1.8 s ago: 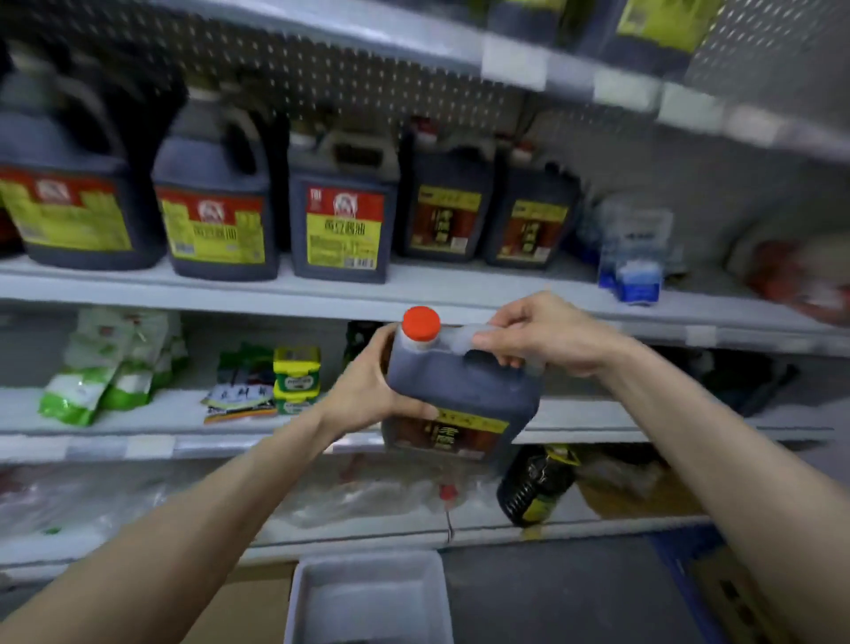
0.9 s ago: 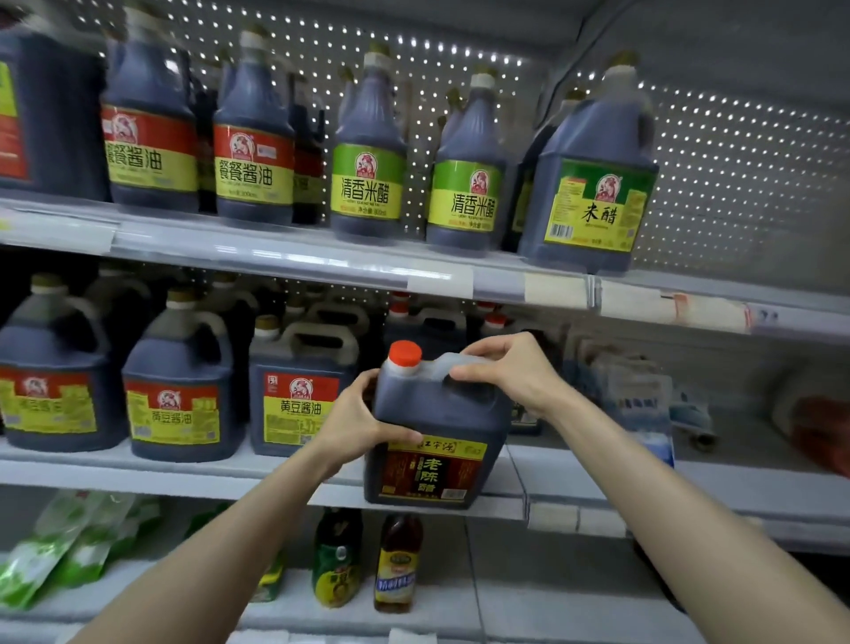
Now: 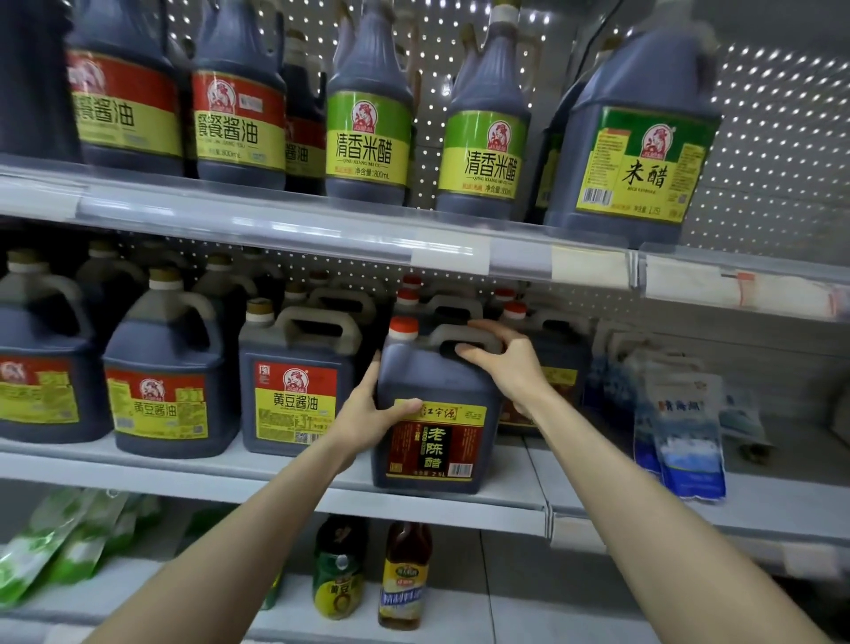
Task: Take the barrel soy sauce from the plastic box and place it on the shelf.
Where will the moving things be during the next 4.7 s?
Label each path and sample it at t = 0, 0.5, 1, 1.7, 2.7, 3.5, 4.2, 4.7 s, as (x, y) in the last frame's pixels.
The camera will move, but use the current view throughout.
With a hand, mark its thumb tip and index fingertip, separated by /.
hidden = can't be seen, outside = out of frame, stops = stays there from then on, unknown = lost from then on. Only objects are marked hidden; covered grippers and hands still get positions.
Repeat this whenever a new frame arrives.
dark jug with red cap and dark red label: (436, 412) (437, 401) (437, 397) (434, 393) (436, 393) (445, 396) (472, 389) (472, 389)
left hand: (419, 403)/(395, 355) (408, 433)/(377, 365) (403, 430)/(376, 364) (402, 419)/(380, 362) (404, 416)/(388, 365) (394, 421)/(376, 365) (295, 618)/(293, 572) outside
right hand: (457, 344)/(467, 317) (455, 398)/(502, 357) (455, 396)/(504, 357) (449, 387)/(494, 351) (450, 386)/(490, 349) (457, 396)/(499, 355) (364, 618)/(387, 592) outside

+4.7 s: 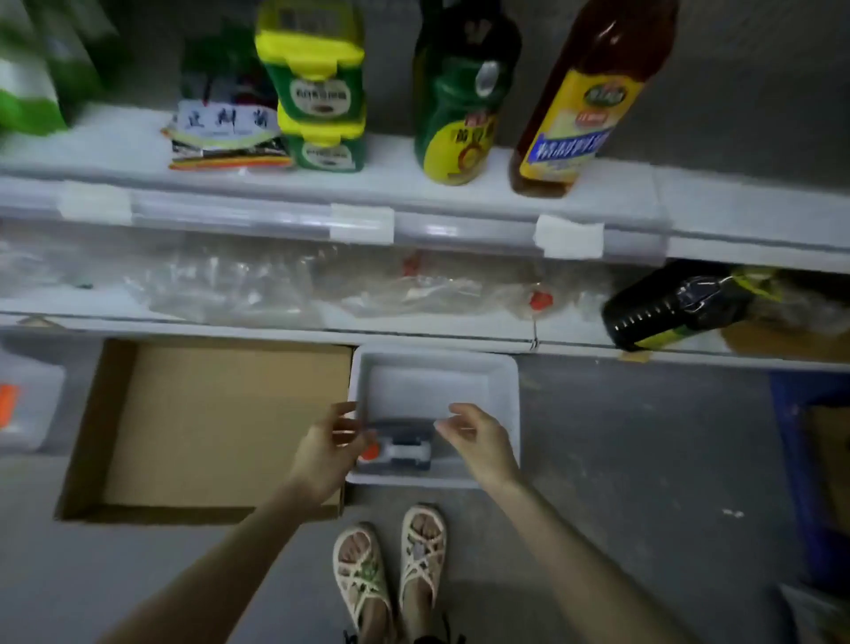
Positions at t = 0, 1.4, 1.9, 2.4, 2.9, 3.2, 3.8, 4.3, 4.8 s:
dark jug with red cap and dark red label: (396, 449) (396, 458) (479, 436) hidden hidden hidden hidden hidden hidden
left hand: (374, 433)/(360, 406) (367, 470)/(353, 449) (443, 463)/(420, 356) unknown
right hand: (437, 424)/(444, 413) (401, 453)/(405, 461) (492, 391)/(510, 419) unknown

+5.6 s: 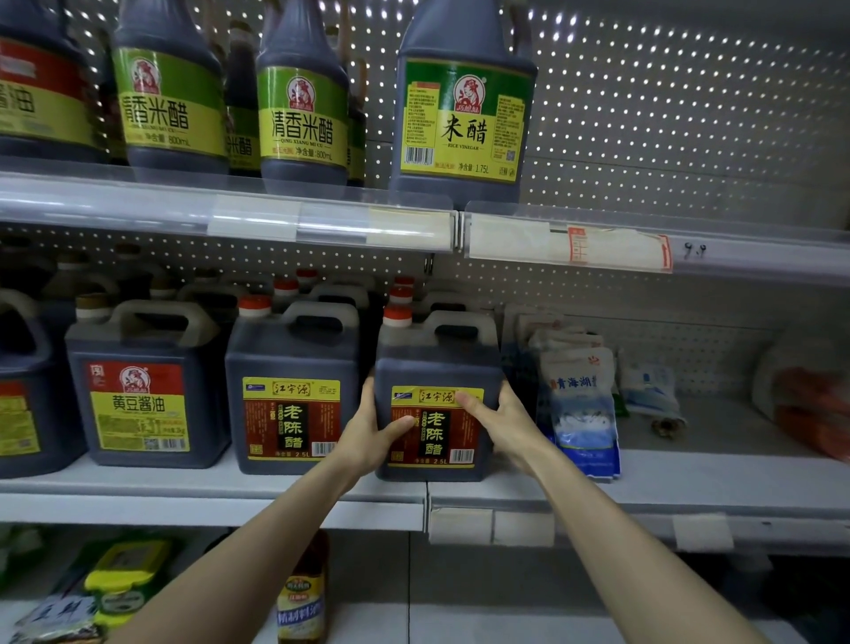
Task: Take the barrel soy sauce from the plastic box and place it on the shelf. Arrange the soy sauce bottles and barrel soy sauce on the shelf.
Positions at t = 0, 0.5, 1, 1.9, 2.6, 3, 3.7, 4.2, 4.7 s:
dark jug with red cap and dark red label: (437, 400) (436, 398) (436, 397) (439, 397) (458, 386) (458, 386) (458, 386) hidden hidden
left hand: (410, 416)/(381, 372) (410, 416)/(380, 374) (411, 415)/(383, 373) (409, 416)/(380, 374) (401, 375)/(372, 329) (319, 231)/(292, 185) unknown
right hand: (455, 391)/(470, 376) (453, 388)/(472, 375) (452, 386)/(478, 371) (451, 388)/(478, 371) (469, 365)/(503, 331) (417, 239)/(445, 208) unknown

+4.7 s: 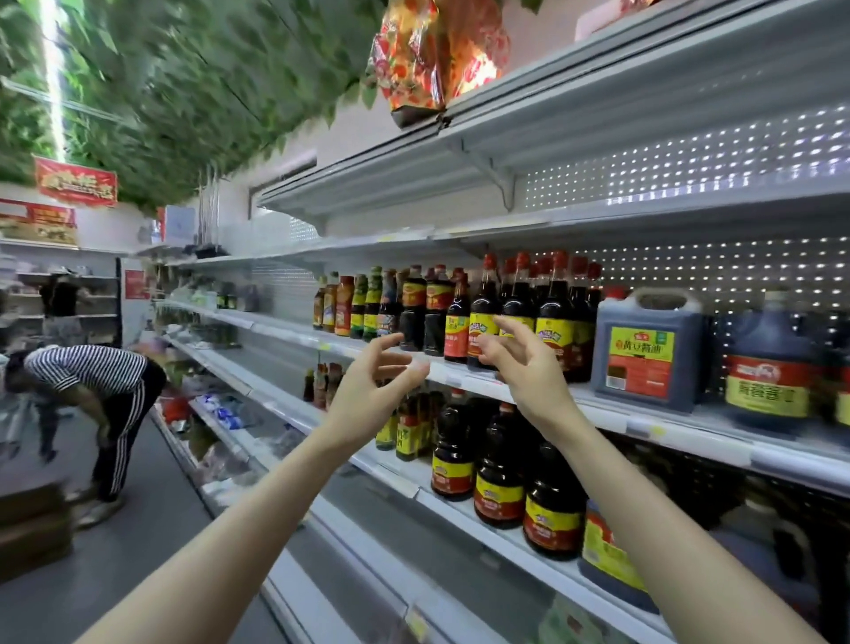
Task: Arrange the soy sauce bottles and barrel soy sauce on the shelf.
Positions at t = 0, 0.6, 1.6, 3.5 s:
left hand: (424, 358)/(407, 327) (412, 330)/(408, 315) (427, 327)/(435, 320) (409, 302)/(418, 304)
right hand: (479, 332)/(487, 310) (445, 316)/(456, 308) (438, 321)/(452, 318) unknown

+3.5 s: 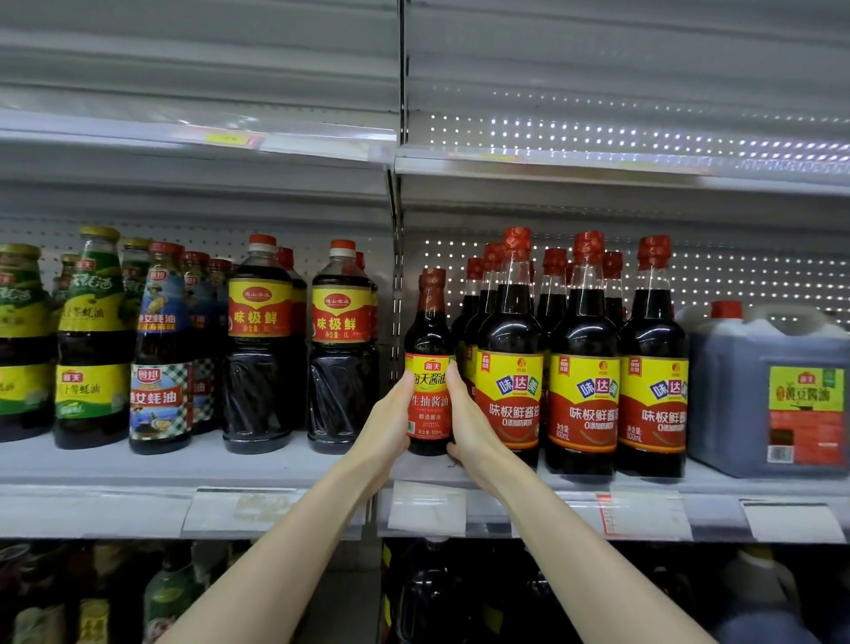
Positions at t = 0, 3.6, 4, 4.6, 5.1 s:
left hand: (434, 347)/(407, 347) (409, 365)/(439, 372) unknown

